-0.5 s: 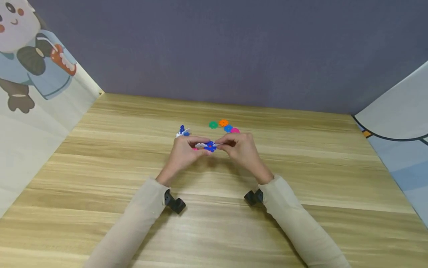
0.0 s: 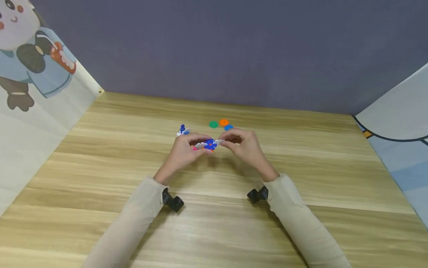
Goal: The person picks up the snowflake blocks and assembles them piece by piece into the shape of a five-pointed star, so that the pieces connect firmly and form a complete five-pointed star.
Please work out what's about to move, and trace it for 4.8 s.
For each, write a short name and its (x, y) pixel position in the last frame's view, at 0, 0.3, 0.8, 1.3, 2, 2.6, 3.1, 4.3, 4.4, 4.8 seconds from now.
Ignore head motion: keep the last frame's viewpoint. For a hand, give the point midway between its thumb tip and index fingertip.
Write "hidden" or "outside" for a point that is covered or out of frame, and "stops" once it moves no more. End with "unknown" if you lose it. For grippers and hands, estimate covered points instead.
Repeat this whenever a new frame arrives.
white and blue snowflake block assembly: (206, 144) (207, 144) (209, 146) (207, 143) (199, 144) (183, 138) (184, 139) (190, 133) stops
orange snowflake block: (212, 151) (212, 151) (216, 153) (208, 151) (197, 148) (181, 143) (182, 143) (190, 138) stops
white snowflake block: (218, 142) (219, 141) (220, 143) (220, 141) (213, 147) (197, 141) (198, 141) (205, 135) stops
pink snowflake block cluster: (195, 149) (195, 149) (195, 149) (195, 149) (195, 149) (195, 149) (202, 149) (223, 117) stops
left hand: (213, 145) (214, 146) (217, 148) (216, 143) (210, 144) (194, 139) (194, 140) (202, 133) stops
right hand: (221, 142) (222, 141) (223, 142) (223, 142) (217, 147) (208, 141) (207, 146) (222, 128) stops

